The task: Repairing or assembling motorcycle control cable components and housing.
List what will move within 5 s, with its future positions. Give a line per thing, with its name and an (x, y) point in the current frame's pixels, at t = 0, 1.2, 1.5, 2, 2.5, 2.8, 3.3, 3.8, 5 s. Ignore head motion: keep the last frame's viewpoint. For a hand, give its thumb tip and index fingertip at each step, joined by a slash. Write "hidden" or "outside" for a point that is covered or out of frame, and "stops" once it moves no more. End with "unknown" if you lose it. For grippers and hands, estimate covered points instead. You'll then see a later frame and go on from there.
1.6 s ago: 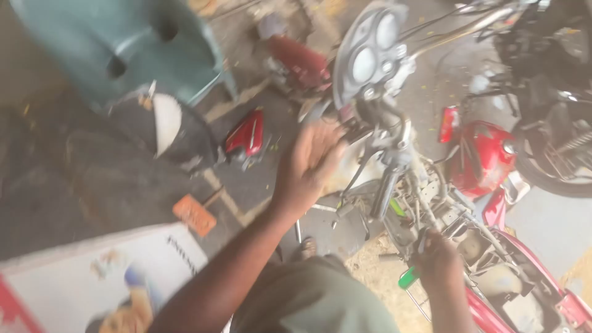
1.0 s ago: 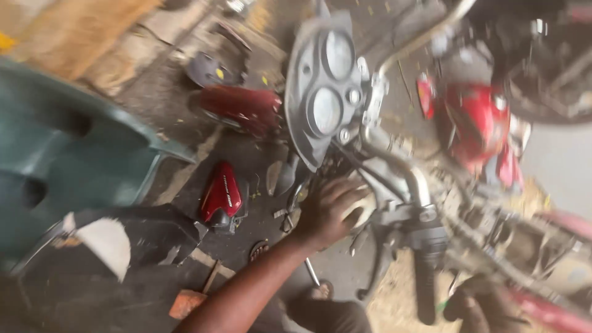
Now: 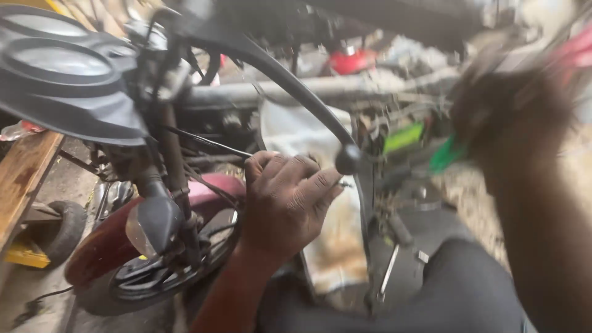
black control cable: (227, 148) (243, 167) (255, 170) (256, 168) (253, 167) (256, 167) (258, 173) (257, 177) (257, 180)
green-handled screwdriver: (458, 143) (389, 206) (405, 229) (416, 238) (406, 251) (406, 252) (408, 223) (384, 221) (382, 197)
small black metal cable bracket: hidden hidden (390, 210) (408, 228) (384, 228) (376, 226) (361, 224) (360, 237) (371, 229)
left hand: (341, 190)/(335, 175) (352, 215)/(344, 208) (356, 213)/(356, 210) (358, 211)/(360, 206) (357, 212)/(355, 209) (358, 211)/(356, 208) (354, 224)/(357, 218) (351, 233)/(352, 226) (348, 220)/(358, 212)
right hand: (445, 136)/(437, 149) (359, 216)/(361, 223) (386, 192)/(368, 206) (396, 202)/(380, 203) (379, 232)/(365, 221) (380, 229)/(358, 221) (374, 214)/(360, 218) (342, 209)/(338, 230) (357, 194)/(337, 192)

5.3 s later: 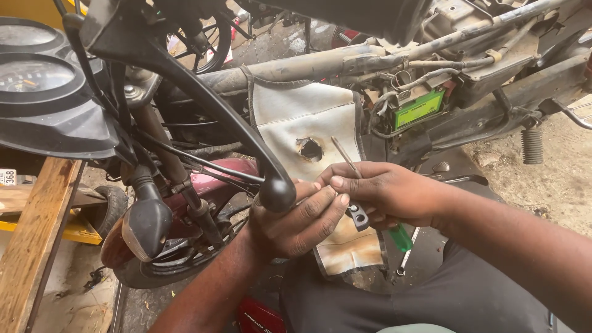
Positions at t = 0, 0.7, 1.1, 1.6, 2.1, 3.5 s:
black control cable: (236, 173) (237, 161) (236, 170) (245, 176) (243, 179) (223, 184)
green-handled screwdriver: (378, 203) (379, 208) (379, 225) (412, 208) (398, 218) (374, 216)
small black metal cable bracket: (357, 215) (360, 203) (361, 203) (361, 207) (357, 199) (345, 193)
left hand: (334, 202)/(342, 200) (339, 199)/(351, 189) (352, 208)/(344, 201) (353, 216)/(341, 203) (347, 214)/(335, 197) (325, 196)/(329, 187)
right hand: (338, 180)/(318, 185) (348, 165)/(325, 175) (358, 180)/(339, 181) (364, 217)/(358, 201) (361, 206)/(357, 193) (347, 206)/(343, 183)

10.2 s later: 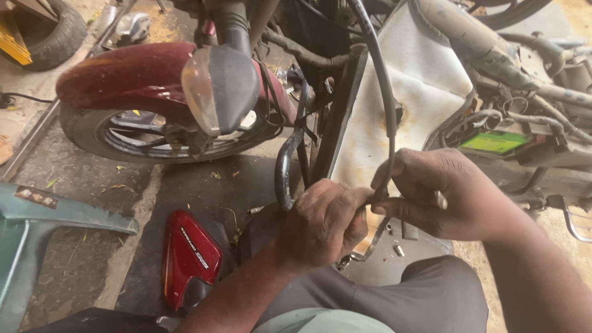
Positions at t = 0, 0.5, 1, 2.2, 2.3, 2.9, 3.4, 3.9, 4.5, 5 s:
black control cable: (386, 91) (394, 90) (403, 83) (414, 52) (412, 54) (416, 65) (405, 81) (422, 76) (411, 67) (406, 83)
green-handled screwdriver: (438, 198) (427, 214) (434, 187) (424, 175) (423, 178) (424, 188) (423, 195) (442, 178) (443, 179) (445, 187)
small black metal cable bracket: (370, 200) (352, 199) (350, 197) (343, 154) (344, 156) (350, 165) (351, 171) (360, 177) (362, 182) (371, 183)
left hand: (363, 209)/(367, 190) (353, 210)/(352, 190) (347, 210)/(351, 189) (343, 161)/(352, 139) (343, 162)/(352, 140) (345, 164)/(353, 150) (349, 168)/(359, 154) (356, 184)/(360, 165) (362, 193)/(361, 177) (365, 182)/(362, 182)
right hand: (380, 212)/(380, 189) (367, 202)/(375, 189) (369, 198)/(374, 176) (363, 172)/(368, 155) (364, 172)/(369, 156) (365, 169)/(373, 157) (365, 173)/(373, 162) (381, 182)/(385, 164) (384, 188)/(386, 170) (382, 190)/(389, 176)

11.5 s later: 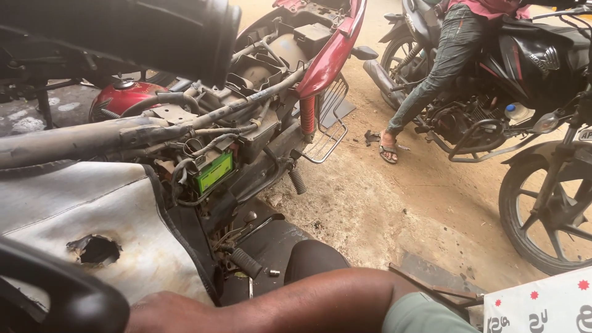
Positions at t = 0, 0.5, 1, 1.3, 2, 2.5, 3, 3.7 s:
black control cable: hidden hidden hidden hidden (34, 228) (17, 251) outside (45, 283)
green-handled screwdriver: hidden hidden hidden hidden (171, 279) (187, 264) (212, 257) (241, 239)
small black metal cable bracket: hidden hidden hidden (116, 309) (123, 324) (129, 328) (152, 293) (184, 255)
right hand: outside (140, 329)/(107, 317) unknown

